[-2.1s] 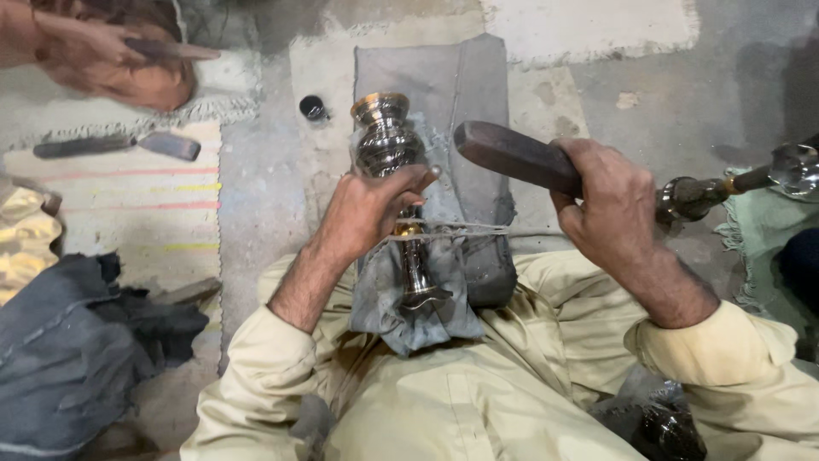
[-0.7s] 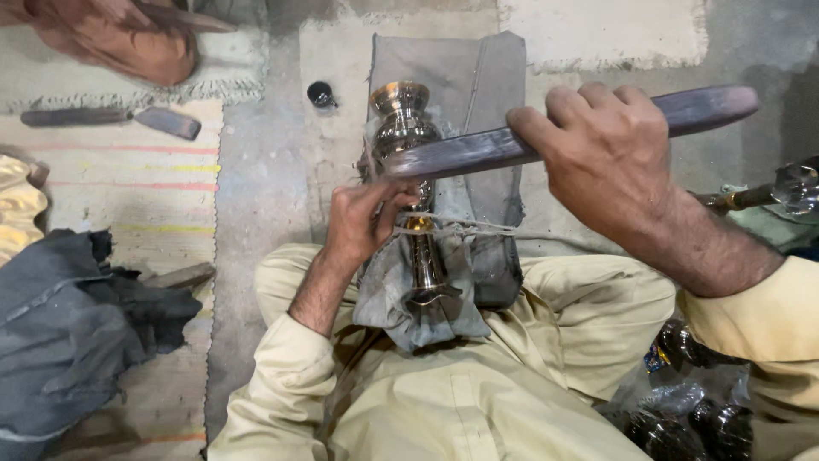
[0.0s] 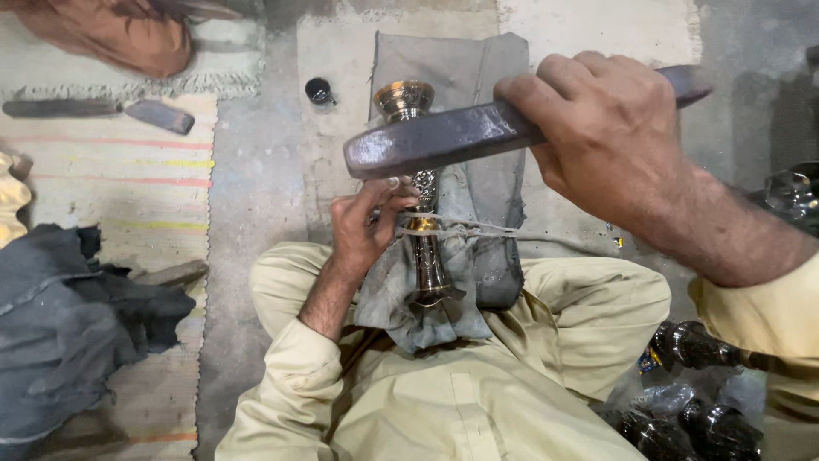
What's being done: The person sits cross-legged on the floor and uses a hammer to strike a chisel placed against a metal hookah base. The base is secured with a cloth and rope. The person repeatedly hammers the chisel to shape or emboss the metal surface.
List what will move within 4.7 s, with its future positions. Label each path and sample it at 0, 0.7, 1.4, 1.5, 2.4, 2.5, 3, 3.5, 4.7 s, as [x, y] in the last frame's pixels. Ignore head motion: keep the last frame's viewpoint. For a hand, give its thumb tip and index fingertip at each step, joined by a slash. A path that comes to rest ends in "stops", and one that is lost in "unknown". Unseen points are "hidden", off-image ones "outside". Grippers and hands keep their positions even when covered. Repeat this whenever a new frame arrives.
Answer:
dark wooden hammer bar: [537, 120] [566, 88] [532, 90] [571, 73] [499, 272] [494, 266] [502, 257] [584, 241] [616, 186]
small chisel: [393, 192] [392, 191] [388, 208] [389, 214] [362, 207] [355, 210] [370, 197] [494, 171] [483, 182]
engraved metal hookah base: [418, 192] [418, 192] [418, 192] [418, 192] [455, 175] [447, 181] [446, 184] [438, 185] [438, 185]
grey rope: [463, 229] [463, 229] [463, 229] [463, 229] [487, 203] [480, 211] [475, 219] [499, 224] [480, 220]
left hand: [396, 193]/[400, 178] [402, 182]/[400, 171] [406, 191]/[406, 177] [408, 189]/[408, 182] [381, 215]/[366, 206] [375, 216]/[360, 206] [392, 211]/[378, 192] [494, 192]/[498, 156] [468, 197]/[483, 169]
right hand: [515, 111]/[515, 101] [512, 90]/[510, 79] [504, 96]/[480, 77] [485, 110]/[479, 85] [501, 289]/[495, 261] [500, 294]/[502, 265] [488, 291]/[488, 271] [575, 255]/[565, 234] [620, 198]/[625, 163]

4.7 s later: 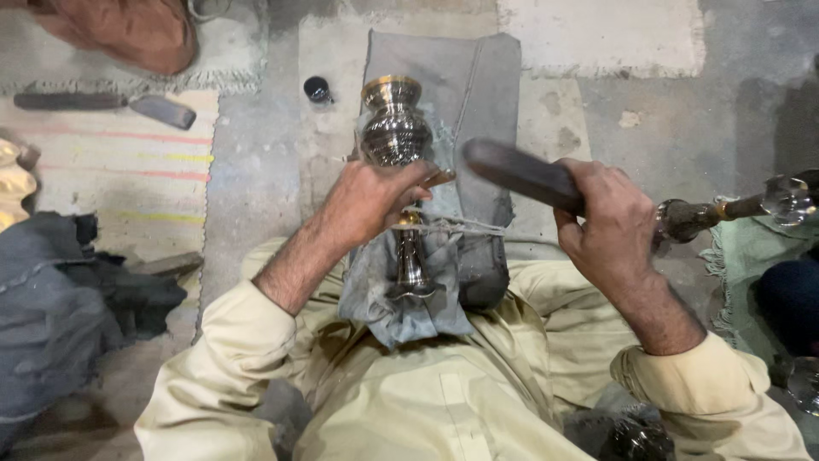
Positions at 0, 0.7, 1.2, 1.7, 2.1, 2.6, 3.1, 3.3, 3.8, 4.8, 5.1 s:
dark wooden hammer bar: [557, 187] [568, 176] [546, 160] [532, 139] [503, 123] [520, 104] [497, 95] [467, 97] [436, 86] [432, 282] [473, 265]
small chisel: [433, 181] [414, 184] [404, 187] [385, 190] [380, 183] [357, 193] [345, 199] [338, 207] [341, 197] [301, 207] [329, 188]
grey rope: [450, 225] [450, 225] [450, 225] [450, 225] [450, 225] [450, 225] [450, 225] [450, 225] [450, 225] [424, 223] [420, 227]
left hand: [419, 196]/[431, 168] [402, 194]/[418, 169] [396, 192]/[403, 175] [388, 192]/[385, 175] [381, 188]/[383, 174] [381, 185]/[374, 174] [366, 186]/[363, 172] [351, 188]/[356, 166] [350, 191]/[353, 179] [318, 219]/[309, 202] [346, 207]/[339, 179]
right hand: [562, 199]/[562, 164] [564, 181]/[551, 152] [548, 162]/[535, 133] [522, 140]/[500, 113] [497, 132]/[475, 95] [483, 109]/[468, 98] [452, 103]/[432, 92] [433, 98]/[424, 92] [396, 95]/[391, 76] [439, 298]/[434, 271] [445, 306]/[451, 290]

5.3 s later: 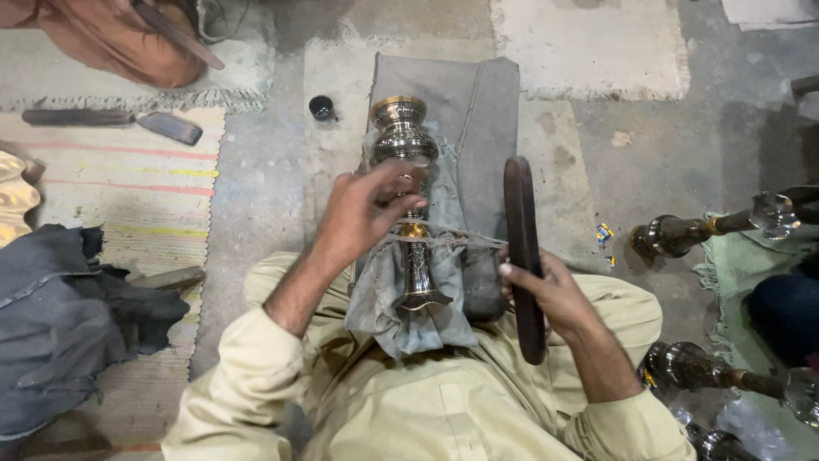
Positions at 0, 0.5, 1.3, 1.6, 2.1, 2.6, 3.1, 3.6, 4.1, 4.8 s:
dark wooden hammer bar: [523, 259] [573, 212] [564, 199] [564, 204] [555, 184] [538, 163] [551, 157] [535, 150] [536, 148] [468, 236]
small chisel: [409, 178] [451, 192] [441, 195] [430, 197] [425, 194] [417, 198] [391, 203] [374, 204] [366, 206] [344, 222]
grey rope: [448, 237] [453, 239] [453, 239] [453, 239] [453, 239] [453, 239] [453, 239] [453, 239] [453, 239] [416, 236]
left hand: [419, 201]/[418, 169] [436, 209]/[446, 183] [429, 211]/[439, 185] [410, 214]/[433, 184] [410, 207]/[428, 179] [405, 208]/[414, 186] [402, 209]/[399, 189] [394, 209]/[387, 188] [383, 205]/[377, 196] [360, 235]/[357, 218]
right hand: [502, 269]/[499, 257] [550, 232]/[571, 207] [562, 216]/[567, 185] [565, 211]/[555, 183] [556, 187]/[549, 162] [544, 170]/[542, 144] [527, 151]/[512, 142] [521, 141]/[503, 138] [510, 150]/[499, 136] [445, 256]/[454, 255]

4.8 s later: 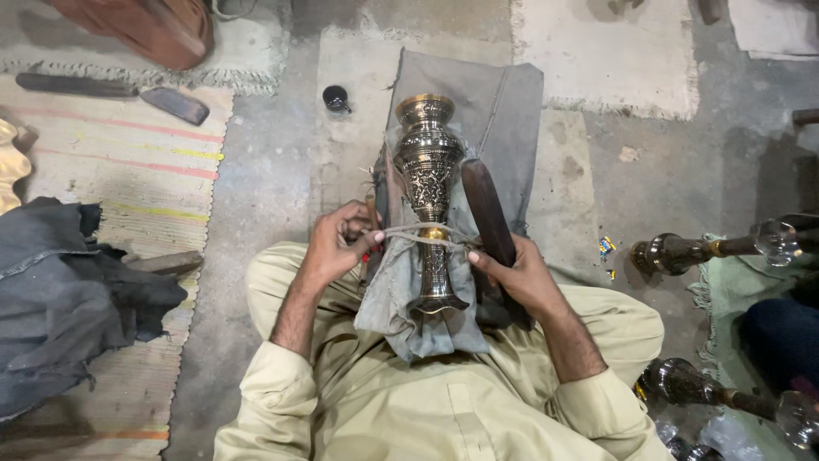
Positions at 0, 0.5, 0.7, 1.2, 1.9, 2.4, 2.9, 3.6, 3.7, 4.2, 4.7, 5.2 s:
dark wooden hammer bar: [495, 238] [508, 266] [526, 265] [539, 262] [571, 208] [585, 207] [583, 199] [592, 204] [592, 205] [572, 177] [571, 146] [579, 170]
small chisel: [371, 215] [339, 241] [325, 222] [467, 191] [487, 194] [484, 197] [484, 195] [476, 195] [465, 193] [448, 198] stops
grey rope: [438, 234] [429, 272] [433, 272] [443, 275] [450, 285] stops
left hand: [386, 230]/[384, 212] [350, 254]/[343, 239] [342, 239]/[337, 223] [465, 216]/[470, 181] [480, 221]/[483, 186] [478, 219]/[478, 191] [476, 222]/[480, 193] [471, 218]/[475, 184] [463, 218]/[466, 182] [449, 222]/[446, 188] stops
right hand: [472, 257]/[478, 256] [484, 279]/[483, 265] [501, 275]/[504, 265] [522, 275]/[515, 260] [553, 224]/[570, 210] [580, 217]/[580, 195] [579, 207]/[585, 192] [591, 214]/[587, 191] [586, 215]/[585, 195] [567, 177]/[564, 167] [570, 165]/[579, 151] [575, 169]/[571, 155]

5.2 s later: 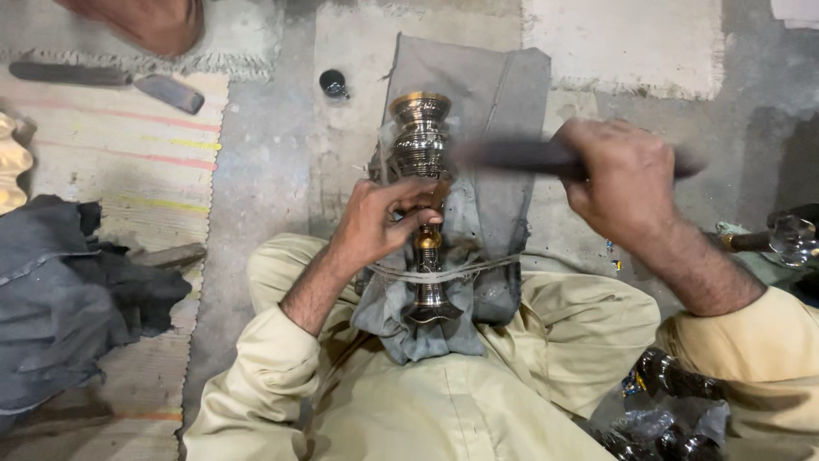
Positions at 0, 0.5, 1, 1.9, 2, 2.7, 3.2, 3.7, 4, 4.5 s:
dark wooden hammer bar: [576, 160] [594, 112] [518, 180] [469, 300] [484, 280] [574, 185] [575, 164] [583, 187] [581, 173] [539, 168]
small chisel: [438, 195] [435, 193] [413, 198] [409, 187] [430, 188] [454, 197] [454, 196] [450, 199] [451, 194] [426, 202]
left hand: [435, 217]/[434, 180] [430, 216]/[429, 181] [411, 214]/[405, 184] [420, 211]/[418, 179] [438, 216]/[439, 181] [450, 226]/[448, 190] [446, 224]/[447, 186] [445, 223]/[448, 187] [446, 224]/[449, 187] [422, 222]/[418, 188]
right hand: [572, 159]/[568, 144] [574, 146]/[598, 136] [509, 212]/[531, 196] [457, 324]/[463, 304] [461, 326]/[469, 303] [566, 192]/[569, 177] [569, 185]/[582, 172] [579, 185]/[574, 167] [585, 179]/[586, 163] [533, 186]/[546, 166]

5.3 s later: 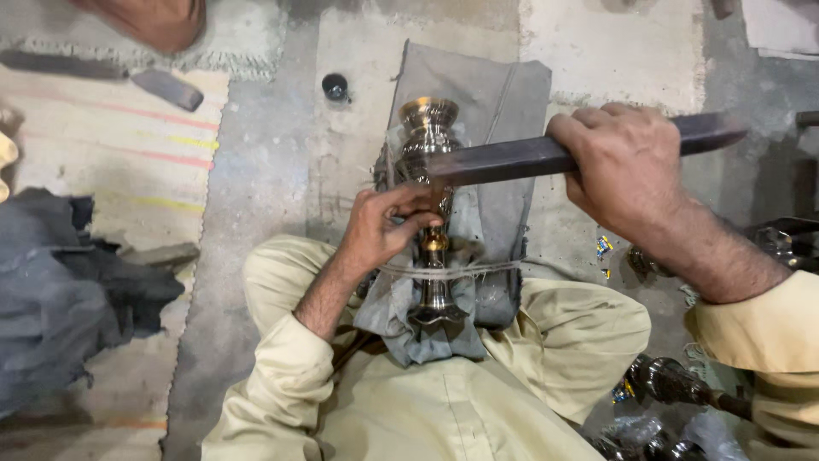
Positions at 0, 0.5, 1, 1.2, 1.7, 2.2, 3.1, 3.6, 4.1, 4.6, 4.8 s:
dark wooden hammer bar: [582, 150] [575, 145] [577, 148] [573, 164] [553, 218] [596, 221] [594, 196] [589, 194] [557, 190] [474, 290] [453, 345]
small chisel: [433, 199] [427, 199] [425, 199] [392, 184] [460, 204] [454, 213] [435, 214] [424, 216] [414, 220] [345, 234] [340, 223]
left hand: [433, 217]/[434, 186] [428, 218]/[430, 189] [424, 219]/[417, 190] [412, 201]/[406, 179] [455, 223]/[460, 194] [447, 230]/[454, 206] [427, 227]/[432, 205] [423, 223]/[425, 203] [410, 220]/[420, 205] [376, 214]/[365, 200] [359, 233]/[347, 221]
right hand: [572, 146]/[571, 139] [566, 154]/[559, 134] [568, 141]/[560, 138] [566, 178]/[560, 155] [541, 241]/[558, 222] [595, 226]/[589, 202] [593, 197]/[595, 182] [575, 192]/[566, 176] [556, 200]/[542, 171] [477, 309]/[484, 278] [467, 343]/[450, 313]

